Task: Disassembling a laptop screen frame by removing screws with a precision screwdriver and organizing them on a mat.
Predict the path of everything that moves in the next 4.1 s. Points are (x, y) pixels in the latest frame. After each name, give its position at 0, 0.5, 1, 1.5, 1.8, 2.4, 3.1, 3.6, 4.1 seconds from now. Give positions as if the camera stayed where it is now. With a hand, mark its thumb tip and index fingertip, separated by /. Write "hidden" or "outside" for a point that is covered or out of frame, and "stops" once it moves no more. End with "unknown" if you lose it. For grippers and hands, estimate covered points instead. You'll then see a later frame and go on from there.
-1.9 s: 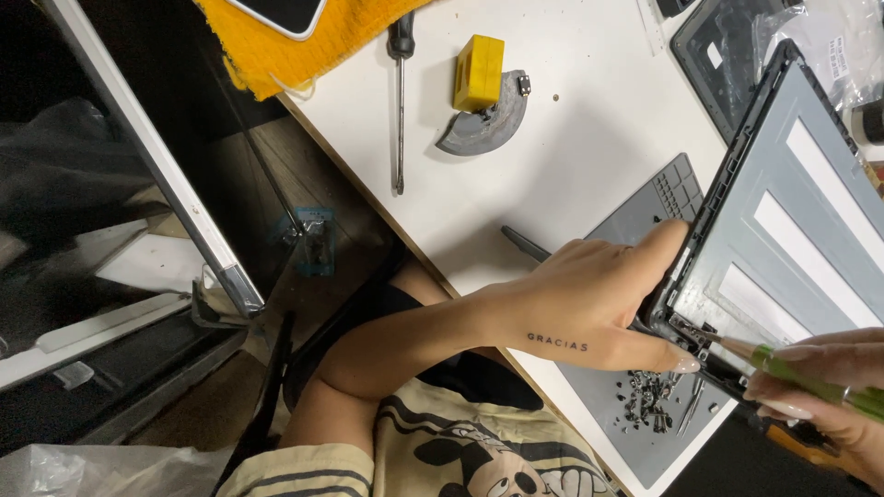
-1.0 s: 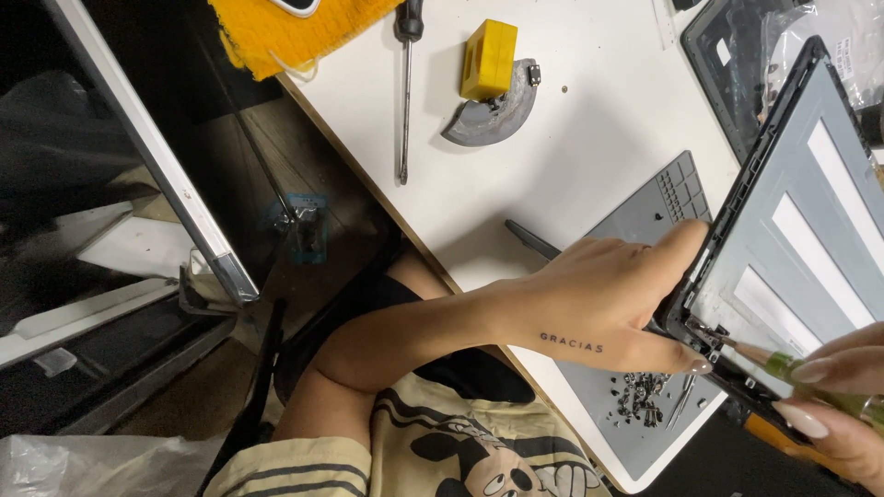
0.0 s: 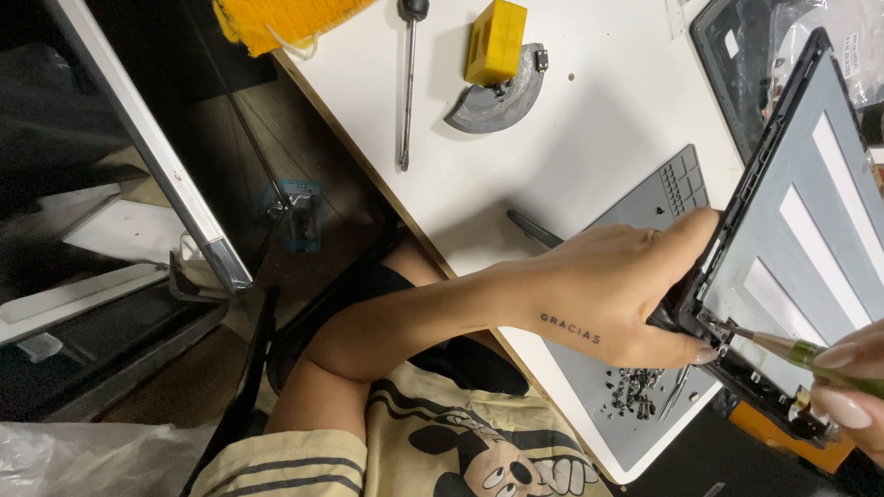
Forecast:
laptop screen panel with black frame: (808, 242) (817, 236) (823, 233) (822, 241) (821, 241) (824, 240) (818, 230) (851, 234) (846, 229)
green precision screwdriver: (808, 356) (802, 355) (792, 355) (806, 365) (797, 368) (792, 345) (772, 347) (769, 348) (758, 346)
left hand: (707, 369)/(691, 268) (688, 356)/(688, 278) (693, 355)/(674, 279) (698, 361)/(679, 285) (695, 361)/(673, 283) (692, 357)/(689, 282) (695, 351)/(681, 277) (692, 355)/(669, 288) (694, 347)/(687, 286)
right hand: (816, 374)/(804, 389) (814, 346)/(776, 398) (812, 337)/(800, 351) (796, 392)/(814, 317) (796, 367)/(768, 344) (792, 358)/(786, 319) (812, 349)/(769, 340) (735, 356)/(710, 326) (736, 349)/(747, 329)

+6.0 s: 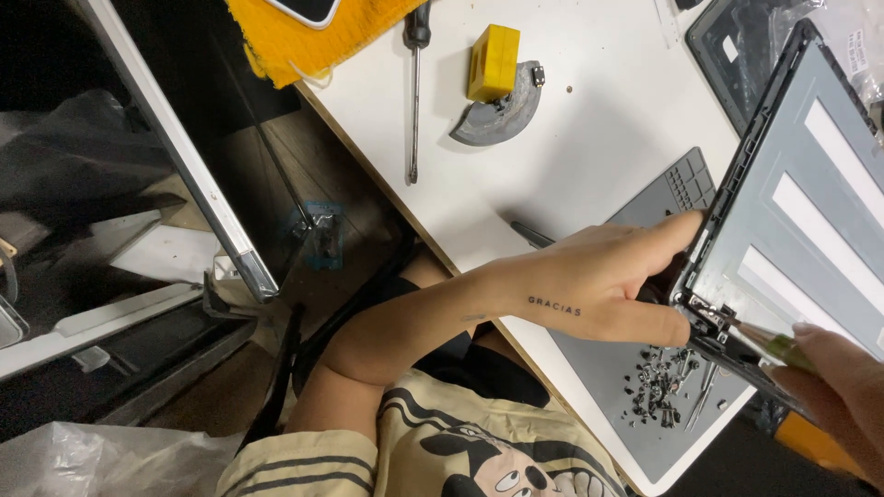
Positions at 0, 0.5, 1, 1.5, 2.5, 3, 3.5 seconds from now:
laptop screen panel with black frame: (798, 221) (781, 218) (788, 217) (778, 209) (783, 203) (789, 204) (779, 203)
green precision screwdriver: (782, 348) (815, 353) (823, 359) (823, 356) (811, 346) hidden hidden
left hand: (692, 338)/(663, 275) (686, 341)/(673, 266) (689, 337)/(682, 265) (678, 333)/(700, 223) (675, 337)/(712, 214) (682, 332)/(700, 239) (680, 337)/(710, 225)
right hand: (789, 391)/(790, 330) (832, 382)/(838, 341) (813, 370)/(835, 348) (823, 372)/(832, 337) (830, 373)/(835, 311) unknown

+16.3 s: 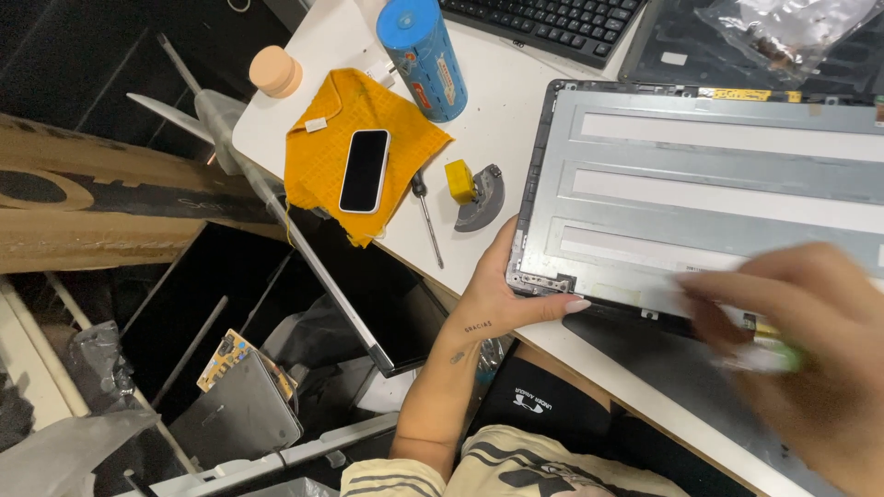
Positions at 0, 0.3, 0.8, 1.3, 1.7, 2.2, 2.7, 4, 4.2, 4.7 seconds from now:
laptop screen panel with black frame: (718, 200) (746, 207) (726, 196) (719, 193) (687, 200) (659, 195) (651, 201) (691, 281) (678, 296) (716, 319)
green precision screwdriver: (776, 356) (553, 301) (522, 271) (537, 281) (877, 418) outside outside outside stops
left hand: (579, 304)/(556, 213) (571, 291)/(553, 209) (571, 302)/(545, 198) (576, 281)/(554, 195) (559, 270)/(524, 191) (540, 271)/(508, 193) (540, 281)/(507, 202) (536, 358)/(514, 263) (516, 328)/(528, 265) (548, 322)/(542, 258)
right hand: (696, 298)/(686, 278) (569, 297)/(518, 289) (565, 270)/(542, 266) (599, 250)/(577, 241) (873, 364)/outside (879, 474)/outside outside (842, 385)/(811, 367) (805, 379)/(799, 337) outside/(875, 316)

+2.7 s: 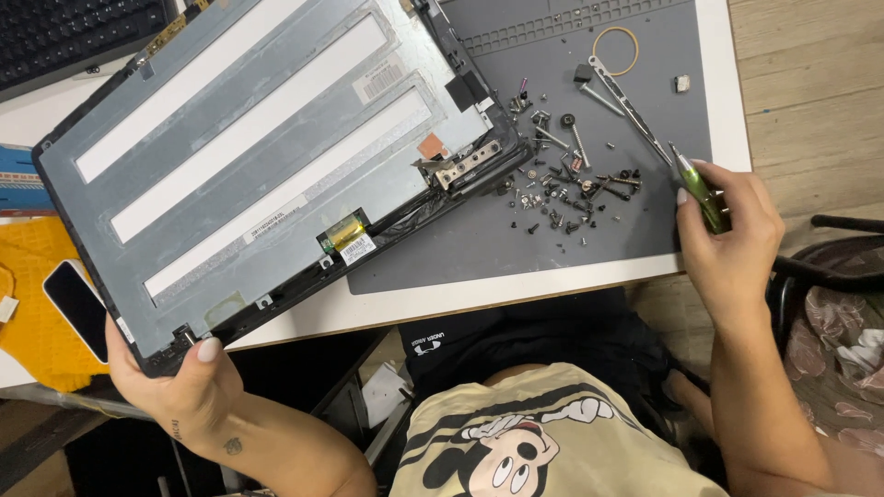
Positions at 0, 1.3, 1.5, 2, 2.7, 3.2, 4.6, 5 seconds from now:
laptop screen panel with black frame: (269, 159) (351, 208) (368, 220) (364, 242) (398, 267) (425, 333) (334, 321) (359, 261)
green precision screwdriver: (702, 193) (670, 173) stops
left hand: (208, 338)/(129, 286) (276, 397)/(194, 329) (237, 389)/(220, 312) (245, 368)/(206, 308) (264, 382)/(239, 322) (275, 416)/(256, 349) (342, 268)/(279, 249) (385, 204)/(349, 166)
right hand: (692, 194)/(696, 166) (532, 183)/(512, 182) (523, 191)/(503, 154) (548, 166)/(483, 121) (541, 249)/(526, 185) (526, 291)/(519, 256) (432, 412)/(414, 412) (421, 306)/(394, 342)

